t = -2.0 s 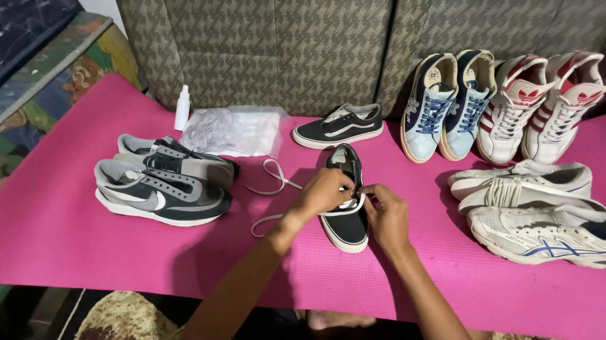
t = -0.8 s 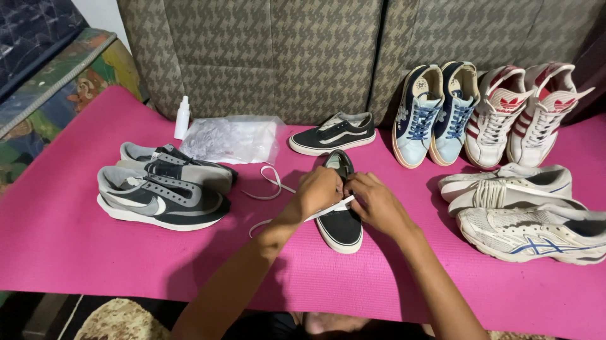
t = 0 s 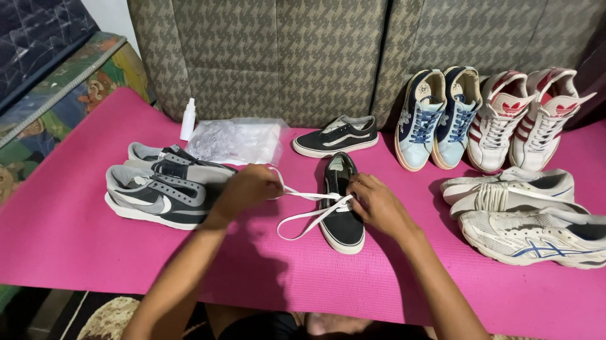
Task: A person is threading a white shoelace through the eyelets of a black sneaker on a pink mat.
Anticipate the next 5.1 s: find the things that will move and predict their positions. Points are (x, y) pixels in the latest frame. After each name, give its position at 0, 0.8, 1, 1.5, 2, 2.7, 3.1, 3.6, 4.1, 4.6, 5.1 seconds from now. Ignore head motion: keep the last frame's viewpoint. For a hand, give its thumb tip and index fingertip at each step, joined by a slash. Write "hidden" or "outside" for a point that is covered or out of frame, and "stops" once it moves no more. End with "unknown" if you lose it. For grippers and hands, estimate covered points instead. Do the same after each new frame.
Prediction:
white shoelace: (308, 198) (272, 193) (268, 193) (255, 189) (269, 199) (285, 195) (292, 194) (319, 186) (300, 188) (304, 196) (306, 195)
left hand: (278, 190)/(280, 191) (148, 192)/(153, 191) (120, 196)/(127, 185) (46, 178)/(45, 173) (174, 162)/(177, 156) (328, 201)/(326, 198) (335, 196)/(335, 202) (335, 181)/(334, 186) (344, 182)/(342, 166) (352, 240)/(346, 213) (351, 239)/(342, 210)
right hand: (352, 200)/(351, 195) (354, 201)/(349, 192) (354, 203)/(350, 195) (354, 202)/(349, 195) (357, 198)/(351, 193) (357, 196)/(339, 187) (343, 188)/(351, 194) (343, 194)/(354, 202) (340, 187)/(350, 201) (344, 189)/(346, 193) (344, 187)/(347, 192)

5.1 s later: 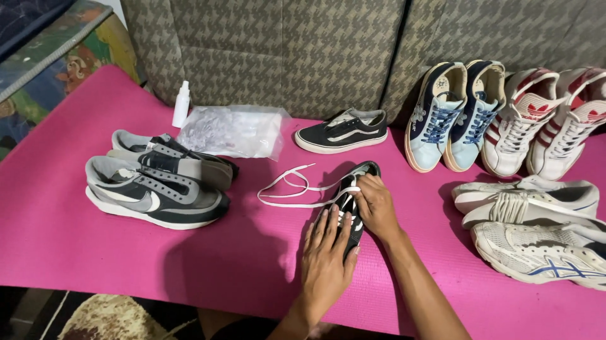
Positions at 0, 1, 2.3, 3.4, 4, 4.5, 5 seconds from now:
black sneaker with white stripe: (346, 215) (353, 200) (348, 218) (344, 217) (340, 222) (342, 215) (341, 217)
white shoelace: (311, 196) (319, 202) (331, 223) (327, 195) (316, 198) (316, 181) (321, 194)
left hand: (357, 248)/(349, 216) (369, 251)/(362, 226) (346, 201)/(343, 203) (321, 164)/(321, 172) (309, 184)/(305, 191) (268, 155)/(315, 168) (317, 170)/(316, 173)
right hand: (352, 190)/(354, 195) (343, 228)/(342, 218) (371, 183)/(365, 174) (356, 199)/(348, 200) (352, 164)/(358, 152) (353, 163)/(347, 163) (339, 162)/(337, 156)

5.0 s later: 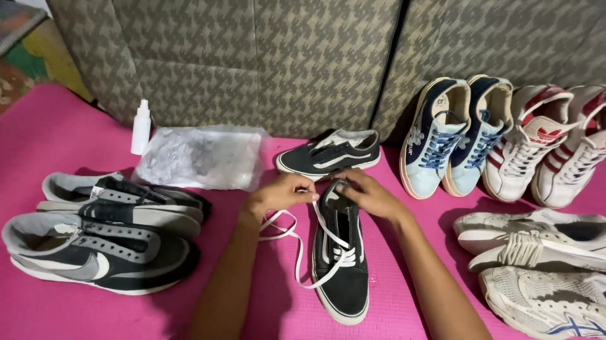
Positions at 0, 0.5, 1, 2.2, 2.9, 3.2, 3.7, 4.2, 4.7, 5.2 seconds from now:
black sneaker with white stripe: (341, 254) (339, 253) (341, 239) stops
white shoelace: (317, 227) (312, 223) (312, 213) (322, 229) (321, 225) (323, 216) (333, 212) (339, 220) (344, 219) (339, 227)
left hand: (312, 199)/(311, 200) (306, 189)/(305, 195) (292, 187)/(290, 192) (315, 214)/(313, 221) (314, 216)/(314, 222) (316, 203)/(318, 209) (315, 209)/(318, 212) (330, 217)/(334, 221) (321, 211)/(324, 215) (333, 214)/(336, 220)
right hand: (338, 192)/(335, 182) (349, 196)/(344, 181) (356, 178)/(352, 166) (353, 166)/(356, 144) (356, 158)/(359, 153) (338, 176)/(336, 165) (381, 220)/(407, 214) (353, 228)/(360, 216) (423, 250)/(429, 239) (347, 228)/(351, 221)

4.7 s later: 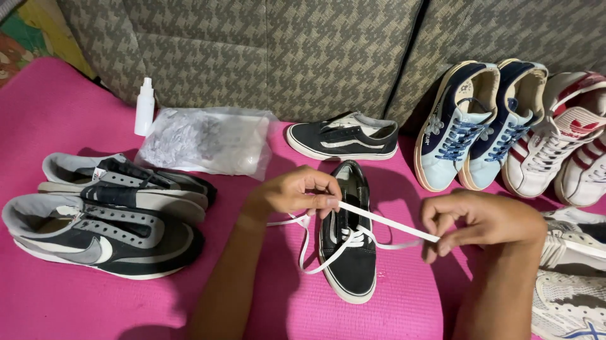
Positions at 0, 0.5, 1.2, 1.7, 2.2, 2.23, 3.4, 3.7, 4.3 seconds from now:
white shoelace: (355, 213) (350, 222) (356, 221) (360, 227) (351, 230) stops
left hand: (332, 205)/(334, 209) (343, 209)/(347, 214) (343, 209)/(344, 216) (344, 190)/(352, 192) (335, 198)/(339, 198) (336, 199)/(339, 198) (339, 210)/(347, 196) (328, 229)/(343, 201) (329, 223)/(339, 202)
right hand: (440, 248)/(448, 238) (358, 224)/(363, 216) (360, 212)/(347, 209) (365, 214)/(354, 214) (348, 218)/(338, 221) (347, 217)/(338, 221) (362, 216)/(351, 216) (357, 216)/(349, 213) (352, 220)/(347, 221)

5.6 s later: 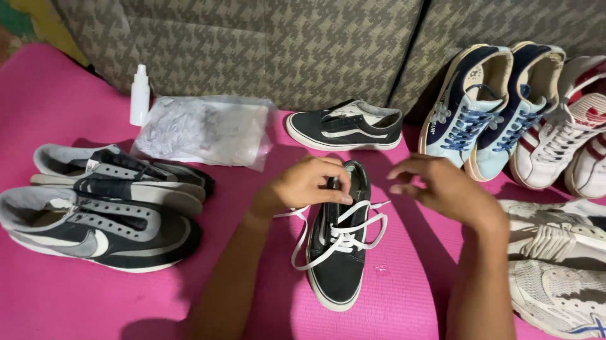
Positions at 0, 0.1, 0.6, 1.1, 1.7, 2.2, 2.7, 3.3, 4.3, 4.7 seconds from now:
white shoelace: (345, 228) (345, 227) (342, 228) (326, 223) (327, 223) (327, 226) (333, 228) (333, 228) (348, 219) (337, 225)
left hand: (347, 203)/(343, 198) (343, 216)/(345, 211) (339, 239)/(348, 227) (262, 189)/(281, 185) (263, 182)/(266, 183) (330, 196)/(327, 188) (338, 227)/(332, 218) (330, 233)/(328, 223) (325, 231)/(324, 223) (325, 231)/(325, 222)
right hand: (402, 191)/(391, 179) (385, 204)/(376, 195) (373, 215)/(369, 203) (374, 212)/(375, 203) (370, 206)/(372, 200) (366, 204)/(369, 207) (369, 209)/(376, 212) (368, 213)/(363, 220) (511, 143)/(483, 164) (359, 210)/(349, 204)

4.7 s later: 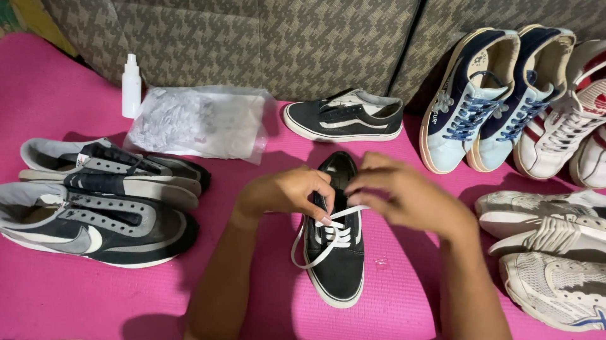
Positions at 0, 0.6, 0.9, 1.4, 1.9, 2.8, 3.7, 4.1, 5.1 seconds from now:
white shoelace: (336, 218) (334, 227) (336, 220) (338, 219) (339, 219) (338, 219) (337, 218) (337, 218) (326, 200)
left hand: (324, 224)/(324, 215) (330, 224)/(326, 213) (329, 225)/(325, 215) (332, 214)/(339, 203) (348, 195)/(341, 192) (368, 196)/(366, 194) (343, 204)/(354, 197) (352, 200)/(352, 203) (269, 145)/(324, 129)
right hand: (359, 203)/(348, 196) (343, 221)/(346, 221) (367, 210)/(373, 209) (368, 213)/(362, 214) (370, 214)/(362, 216) (373, 212)/(367, 213) (376, 212)/(365, 214) (376, 212)/(368, 214) (368, 184)/(380, 197)

